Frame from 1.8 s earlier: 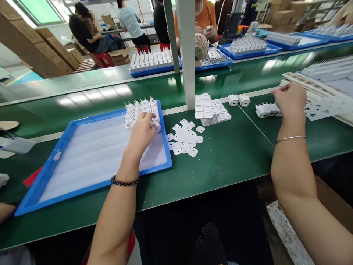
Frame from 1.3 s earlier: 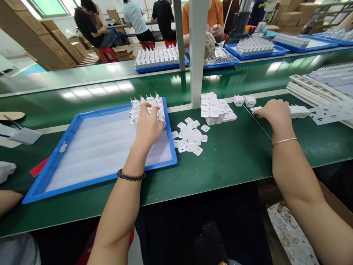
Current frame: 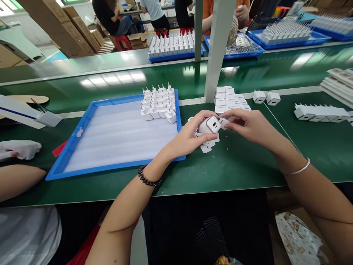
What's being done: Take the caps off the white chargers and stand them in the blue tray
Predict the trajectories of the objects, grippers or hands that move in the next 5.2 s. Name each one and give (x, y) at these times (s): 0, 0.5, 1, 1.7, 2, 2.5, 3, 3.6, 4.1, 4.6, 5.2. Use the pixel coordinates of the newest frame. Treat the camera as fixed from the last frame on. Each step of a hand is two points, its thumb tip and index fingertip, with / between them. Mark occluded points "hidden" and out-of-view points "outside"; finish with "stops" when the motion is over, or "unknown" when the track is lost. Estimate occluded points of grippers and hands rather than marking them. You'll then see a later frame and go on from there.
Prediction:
white charger: (210, 126) (215, 129) (215, 131) (215, 134) (216, 136) (215, 136) (212, 137) (170, 114) (161, 116) (163, 117) (165, 119)
white charger: (302, 113) (302, 113) (302, 113) (302, 113) (302, 113) (302, 113) (302, 113) (302, 113) (297, 112) (269, 114) (207, 118)
white square cap: (224, 123) (223, 129) (222, 131) (221, 135) (221, 137) (220, 137) (215, 137) (169, 109) hidden hidden hidden
left hand: (220, 136)/(219, 119) (224, 140)/(221, 126) (224, 141)/(222, 128) (225, 145)/(223, 134) (225, 146)/(224, 135) (224, 147)/(223, 136) (219, 148)/(221, 136) (170, 88)/(177, 111) (164, 123)/(157, 114) (184, 113)/(173, 89) (211, 125)/(207, 119)
right hand: (224, 126)/(222, 120) (225, 130)/(225, 125) (224, 133)/(224, 127) (223, 138)/(228, 126) (222, 140)/(227, 127) (219, 139)/(228, 129) (219, 135)/(223, 125) (268, 82)/(265, 88) (287, 110)/(304, 107) unknown

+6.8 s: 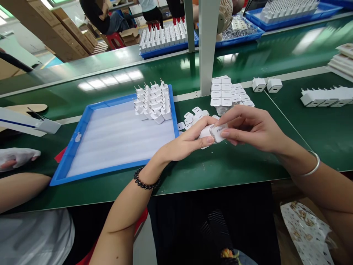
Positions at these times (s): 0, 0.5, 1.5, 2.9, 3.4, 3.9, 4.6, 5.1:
white charger: (208, 134) (208, 133) (209, 136) (154, 110) (145, 114) (149, 118) stops
white charger: (309, 99) (309, 99) (309, 99) (309, 99) (297, 98) (284, 95) (196, 120) (192, 121)
white square cap: (219, 132) (219, 131) (216, 135) (155, 104) hidden hidden hidden hidden
left hand: (218, 138)/(220, 133) (218, 136)/(219, 132) (220, 144)/(218, 138) (142, 81)/(158, 109) (149, 123)/(142, 119) (157, 124)/(145, 105) (203, 125)/(201, 115) (206, 126)/(202, 112)
right hand: (221, 135)/(218, 130) (219, 134)/(218, 129) (213, 142)/(222, 125) (259, 69)/(258, 75) (293, 92)/(305, 88) (273, 93)/(287, 92) (203, 140)/(200, 126) (208, 128)/(214, 127)

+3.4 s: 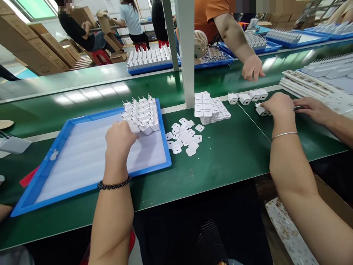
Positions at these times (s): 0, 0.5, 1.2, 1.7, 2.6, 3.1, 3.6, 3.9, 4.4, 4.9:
white charger: (262, 110) (251, 108) (182, 131) (178, 131) (189, 134) (191, 135) (192, 137) stops
left hand: (138, 136)/(131, 132) (146, 136)/(134, 120) (189, 135)/(187, 126) (191, 135)/(187, 123) (200, 142)/(197, 125) (202, 143)/(198, 130) (202, 144)/(200, 132) (201, 145)/(201, 133) (202, 147)/(202, 134) (204, 147)/(203, 134)
right hand: (259, 105)/(267, 102) (244, 106)/(254, 105) (189, 148)/(187, 136) (193, 137)/(199, 136) (199, 133)/(201, 131) (197, 135)/(200, 130) (194, 138)/(203, 130) (196, 138)/(203, 131) (195, 139)/(205, 130) (196, 139)/(207, 132)

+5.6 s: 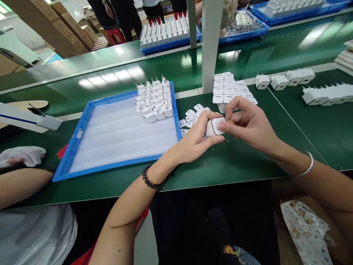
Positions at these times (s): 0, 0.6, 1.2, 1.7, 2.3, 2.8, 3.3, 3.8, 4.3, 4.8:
white charger: (213, 127) (219, 132) (180, 120) (131, 110) (141, 116) hidden hidden hidden hidden hidden
white charger: (310, 96) (310, 96) (310, 96) (310, 96) (311, 96) (266, 73) (196, 116) (200, 117) (207, 118) (211, 123)
white square cap: (219, 126) (222, 132) (180, 118) hidden hidden hidden hidden hidden hidden hidden
white square cap: hidden hidden hidden hidden hidden hidden hidden hidden (219, 113) (217, 121)
left hand: (226, 138)/(224, 120) (231, 145)/(228, 125) (185, 100)/(190, 123) (147, 110)/(130, 108) (151, 122)/(136, 105) (168, 115)/(142, 84) (201, 122)/(202, 111) (210, 123)/(207, 113) (216, 127)/(217, 108) (219, 132)/(222, 114)
right hand: (216, 128)/(232, 121) (223, 143)/(242, 150) (229, 128)/(234, 132) (252, 83)/(258, 88) (288, 91)/(294, 96) (256, 83)/(271, 63) (206, 135)/(204, 124) (210, 122)/(210, 127) (221, 117)/(219, 107) (218, 124)/(219, 115)

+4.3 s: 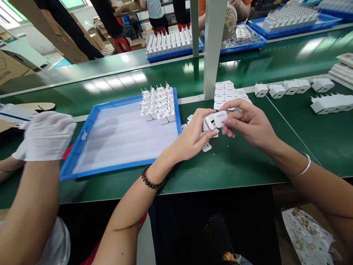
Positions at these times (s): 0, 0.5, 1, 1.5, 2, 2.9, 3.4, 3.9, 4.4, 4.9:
white charger: (210, 123) (213, 127) (214, 127) (216, 130) (217, 132) (215, 127) (202, 116) (205, 118) (209, 120) (169, 112)
white square cap: (220, 119) (218, 126) (218, 126) (219, 128) (220, 131) (218, 125) (204, 118) (209, 120) (213, 123) hidden
left hand: (217, 132)/(218, 114) (220, 136)/(223, 120) (221, 137)/(224, 119) (224, 140)/(228, 121) (223, 143)/(227, 123) (220, 142)/(233, 143) (208, 124)/(213, 117) unknown
right hand: (222, 122)/(220, 113) (220, 128)/(221, 120) (219, 131)/(223, 119) (220, 132)/(228, 120) (219, 135)/(228, 121) (226, 114)/(221, 128) (227, 106)/(226, 113) (221, 112)/(222, 118) (218, 118)/(221, 123) (222, 113)/(225, 117)

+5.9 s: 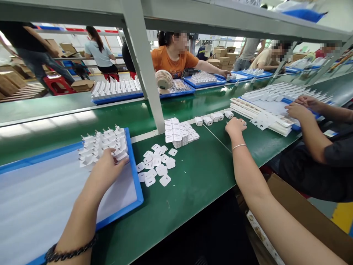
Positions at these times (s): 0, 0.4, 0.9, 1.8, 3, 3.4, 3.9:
white charger: (208, 118) (204, 114) (145, 155) (135, 152) (143, 154) stops
white square cap: hidden hidden hidden (172, 163) (174, 156) (170, 159) (170, 158)
left hand: (129, 155)/(118, 151) (129, 148)/(117, 137) (149, 158)/(148, 149) (143, 154)/(136, 148) (152, 155)/(143, 150) (153, 156)/(144, 151) (153, 156)/(145, 151)
right hand: (228, 124)/(232, 121) (205, 118)/(210, 110) (170, 147)/(169, 142) (167, 170)/(170, 162) (167, 157)/(170, 157) (167, 158)/(165, 153) (168, 156)/(166, 152)

